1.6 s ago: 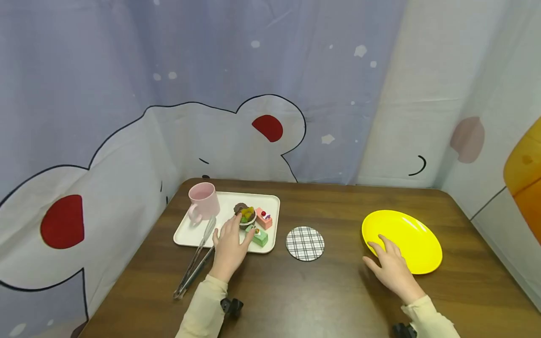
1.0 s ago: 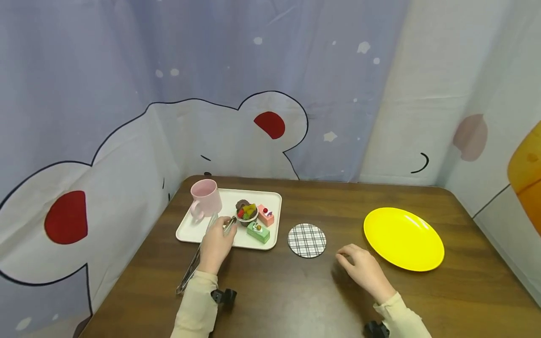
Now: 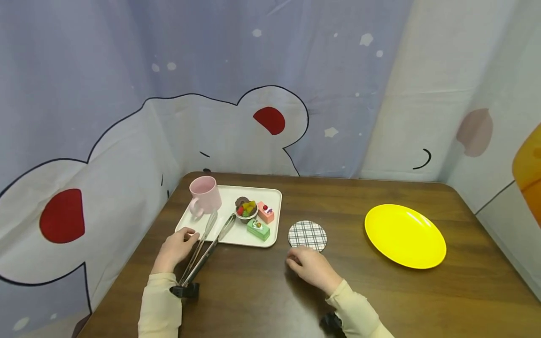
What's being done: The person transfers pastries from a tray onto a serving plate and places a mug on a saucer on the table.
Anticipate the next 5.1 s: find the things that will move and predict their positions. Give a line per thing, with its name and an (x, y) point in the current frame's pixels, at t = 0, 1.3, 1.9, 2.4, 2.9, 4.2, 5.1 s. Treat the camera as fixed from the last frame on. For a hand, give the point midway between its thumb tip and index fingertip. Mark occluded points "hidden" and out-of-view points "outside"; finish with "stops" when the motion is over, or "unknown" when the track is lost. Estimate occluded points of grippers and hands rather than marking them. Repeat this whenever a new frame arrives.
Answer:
metal tongs: (202, 250) (202, 250) (208, 249) (215, 248) (220, 246) (261, 234) (280, 239)
left hand: (196, 232) (193, 243) stops
right hand: (285, 258) (229, 252) (192, 270) (208, 274) (222, 258) (267, 243) (291, 248)

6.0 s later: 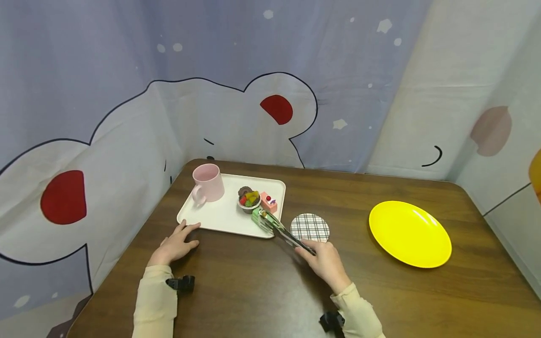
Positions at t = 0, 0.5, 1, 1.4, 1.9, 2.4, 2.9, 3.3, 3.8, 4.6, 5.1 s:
metal tongs: (286, 234) (308, 222) (336, 216) (363, 215) (405, 235) (415, 250) (414, 254) (414, 249) (350, 231) (298, 224) (291, 221)
green cake slice: (264, 219) (282, 204) (312, 195) (339, 190) (380, 203) (388, 223) (388, 227) stops
right hand: (294, 243) (316, 234) (343, 231) (370, 231) (411, 251) (421, 266) (421, 270) (423, 268) (361, 243) (309, 233) (300, 230)

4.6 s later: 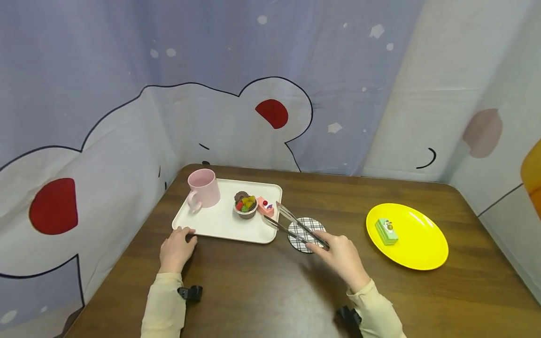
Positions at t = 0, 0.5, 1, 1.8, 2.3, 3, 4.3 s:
metal tongs: (295, 228) (289, 226) (288, 223) (294, 220) (305, 211) (328, 206) (386, 222)
pink cake slice: (265, 207) (265, 207) (266, 207) (268, 200) (279, 189) (298, 182) (355, 195)
right hand: (307, 237) (297, 235) (295, 233) (301, 228) (314, 221) (337, 219) (393, 238)

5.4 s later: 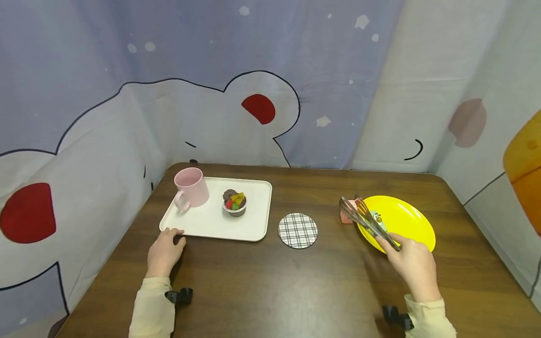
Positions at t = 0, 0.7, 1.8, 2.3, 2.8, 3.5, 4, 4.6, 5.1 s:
metal tongs: (369, 222) (385, 218) (412, 233) (418, 246) (428, 250) (359, 232) (314, 229) (276, 227) (267, 224)
pink cake slice: (348, 213) (362, 199) (384, 207) (389, 217) (391, 226) stops
right hand: (378, 235) (394, 234) (419, 247) (429, 263) (437, 267) (370, 244) (326, 238) (289, 231) (275, 226)

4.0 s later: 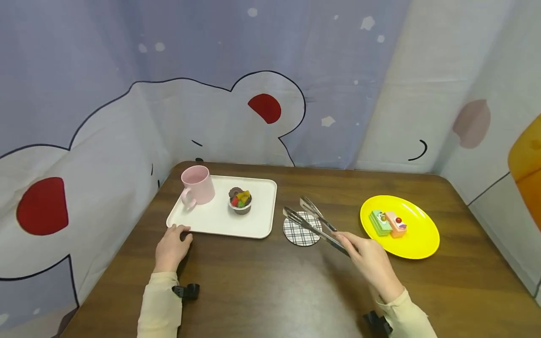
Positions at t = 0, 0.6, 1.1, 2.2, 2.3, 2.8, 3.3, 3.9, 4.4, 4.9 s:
metal tongs: (319, 226) (281, 225) (272, 222) (259, 212) (259, 212) (269, 211) (287, 210) (318, 219) (342, 216) (367, 211)
fruit tart: (241, 200) (241, 200) (241, 200) (239, 199) (239, 199) (249, 197) (267, 190) (298, 195) (322, 191) (352, 185)
right hand: (331, 235) (294, 228) (280, 223) (267, 218) (267, 218) (275, 222) (295, 222) (325, 234) (346, 233) (373, 234)

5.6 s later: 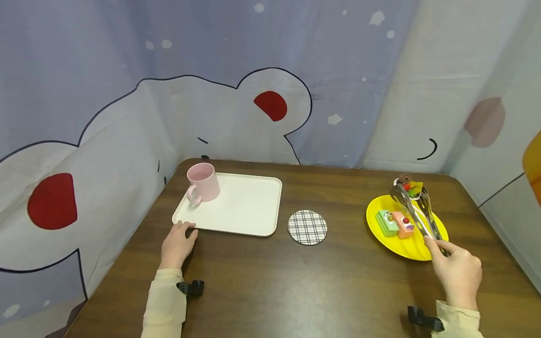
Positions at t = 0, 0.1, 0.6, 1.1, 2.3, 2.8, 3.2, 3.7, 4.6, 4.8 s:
metal tongs: (423, 219) (426, 219) (425, 223) (425, 226) (428, 231) (432, 227) (428, 217) (408, 215) (339, 220) (324, 220)
fruit tart: (408, 189) (413, 191) (412, 199) (412, 203) (407, 204) stops
right hand: (426, 237) (430, 238) (429, 241) (434, 243) (438, 246) (441, 241) (435, 235) (416, 234) (349, 233) (331, 234)

